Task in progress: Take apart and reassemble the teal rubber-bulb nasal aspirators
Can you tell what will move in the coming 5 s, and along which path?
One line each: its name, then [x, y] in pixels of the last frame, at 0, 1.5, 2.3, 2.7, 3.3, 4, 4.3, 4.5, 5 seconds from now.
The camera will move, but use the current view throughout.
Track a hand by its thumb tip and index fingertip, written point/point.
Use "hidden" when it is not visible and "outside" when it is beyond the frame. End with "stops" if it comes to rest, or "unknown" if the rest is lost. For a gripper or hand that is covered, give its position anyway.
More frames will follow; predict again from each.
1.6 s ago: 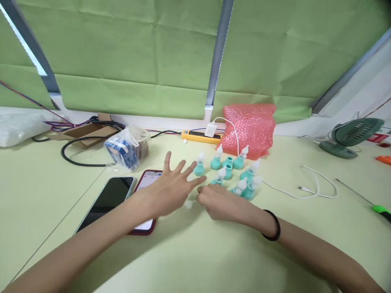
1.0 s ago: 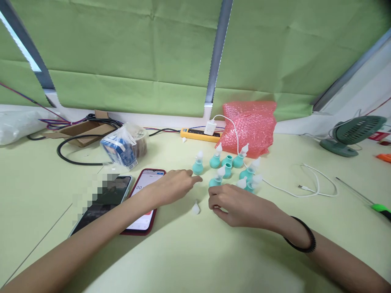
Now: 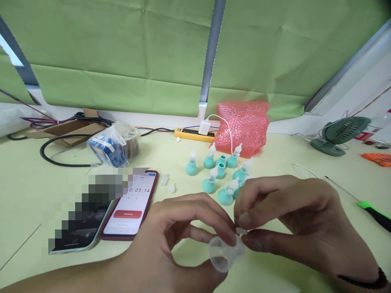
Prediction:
clear plastic aspirator chamber: [225, 251] [184, 172] [194, 185] [196, 199] [189, 184] [191, 186] [202, 207] [206, 214] [209, 227]
left hand: [221, 266]/[242, 252] [190, 180]/[181, 166] [195, 190]/[200, 182] [194, 203]/[206, 199] [189, 188]/[191, 182] [190, 193]/[190, 184] [202, 214]/[200, 205] [206, 225]/[207, 211] [209, 239]/[213, 224]
right hand: [243, 240]/[241, 237] [207, 203]/[201, 209] [204, 190]/[201, 188] [208, 203]/[205, 202] [210, 187]/[207, 189] [205, 205]/[206, 212] [204, 201]/[206, 209] [226, 198]/[222, 201] [230, 229]/[217, 232]

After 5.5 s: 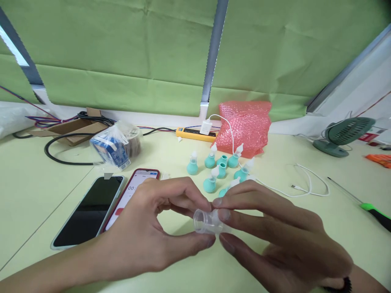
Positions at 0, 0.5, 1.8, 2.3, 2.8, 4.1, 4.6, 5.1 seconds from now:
clear plastic aspirator chamber: [208, 222] [225, 222] [217, 208] hidden hidden [210, 198] [205, 204] [209, 206]
teal rubber bulb: [222, 171] [222, 171] [222, 171] [222, 171] [228, 171] [247, 199] [233, 201] [243, 208]
left hand: [208, 234]/[214, 219] [203, 216]/[214, 223] [205, 214]/[221, 200] unknown
right hand: [228, 228]/[212, 226] [237, 257]/[215, 213] [227, 196]/[214, 210] [229, 159]/[221, 157] [231, 172]/[224, 168] [221, 192]/[224, 197] [231, 197]/[223, 197] [228, 207]/[223, 195]

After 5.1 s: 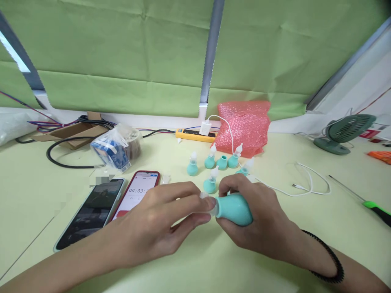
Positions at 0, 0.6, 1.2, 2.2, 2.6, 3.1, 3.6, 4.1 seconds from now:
clear plastic aspirator chamber: [206, 207] [203, 199] [219, 181] [217, 186] [212, 193] [215, 196] [224, 232] [230, 240]
teal rubber bulb: [235, 209] [229, 205] [239, 189] [239, 194] [236, 196] [245, 201] [266, 246] [277, 250]
white silicone nozzle tip: [169, 187] [169, 187] [169, 187] [169, 187] [185, 188] [193, 200] [197, 234] [204, 243]
left hand: [203, 215]/[212, 212] [197, 209]/[216, 207] [184, 195]/[190, 193] [171, 188]/[183, 188] [183, 190]/[186, 189] [197, 213]/[197, 195] [212, 262]/[205, 237] [216, 272]/[215, 249]
right hand: [226, 207]/[220, 196] [211, 221]/[208, 204] [220, 196]/[217, 192] [220, 202]/[217, 197] [218, 207]/[215, 201] [223, 211]/[218, 200] [237, 245]/[226, 228] [239, 252]/[227, 234]

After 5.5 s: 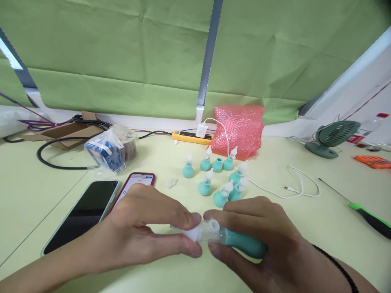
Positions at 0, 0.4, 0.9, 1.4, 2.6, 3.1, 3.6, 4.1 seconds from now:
clear plastic aspirator chamber: [211, 231] [209, 228] [209, 225] [206, 198] [210, 201] hidden hidden hidden
teal rubber bulb: [243, 243] [241, 241] [237, 235] [195, 207] [205, 210] hidden hidden hidden
white silicone nozzle tip: [192, 233] [190, 228] [188, 225] [213, 195] [213, 197] hidden hidden hidden
clear plastic aspirator chamber: [172, 182] [172, 182] [172, 182] hidden hidden [196, 206] [199, 214] [201, 219]
left hand: [198, 255]/[204, 237] [198, 249]/[203, 233] [198, 245]/[200, 227] [185, 191]/[195, 180] [174, 201]/[179, 209] [196, 202]/[200, 203] [194, 214]/[199, 216] [194, 226]/[210, 222]
right hand: [218, 247]/[215, 242] [214, 242]/[208, 237] [210, 240]/[205, 235] [203, 206]/[202, 203] [207, 204]/[203, 195] [192, 225]/[197, 192] [203, 231]/[205, 205] [211, 236]/[207, 209]

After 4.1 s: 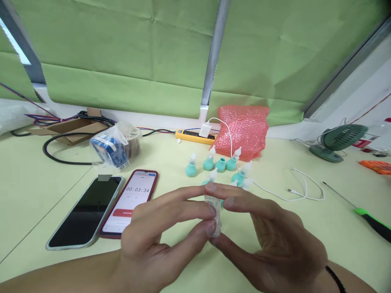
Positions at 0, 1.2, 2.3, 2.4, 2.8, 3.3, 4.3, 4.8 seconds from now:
clear plastic aspirator chamber: [213, 216] [220, 229] [216, 214] [214, 214] [214, 214] [214, 221] [208, 199] [204, 197]
left hand: [203, 223]/[222, 219] [203, 232]/[215, 209] [207, 223]/[213, 199] [207, 223]/[216, 199] [206, 219]/[216, 202] [206, 226]/[221, 200] [200, 202]/[212, 184] [199, 202]/[212, 185]
right hand: [220, 233]/[221, 205] [227, 263]/[216, 208] [226, 221]/[211, 204] [226, 220]/[212, 204] [224, 227]/[219, 200] [228, 240]/[222, 200] [237, 163]/[228, 157] [231, 164]/[224, 162]

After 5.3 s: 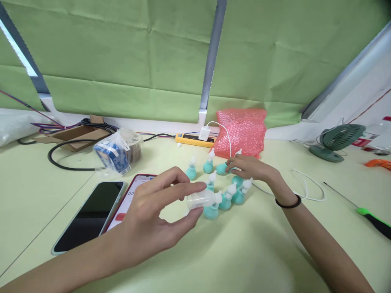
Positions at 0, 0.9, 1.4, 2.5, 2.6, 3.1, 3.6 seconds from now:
clear plastic aspirator chamber: [200, 199] [202, 202] [201, 200] [201, 210] [199, 205] stops
teal rubber bulb: [222, 168] [222, 165] [218, 185] [229, 208] [233, 208] [227, 208] [224, 209]
left hand: [198, 205]/[208, 188] [200, 214]/[205, 197] [200, 217]/[209, 189] [200, 218]/[208, 201] [198, 213]/[204, 198] [200, 216]/[211, 201] [201, 212]/[215, 197]
right hand: [233, 170]/[226, 173] [237, 171]/[250, 158] [209, 206]/[233, 166] [225, 208]/[219, 201] [225, 207]/[222, 203] [221, 216]/[214, 199] [207, 223]/[204, 207]

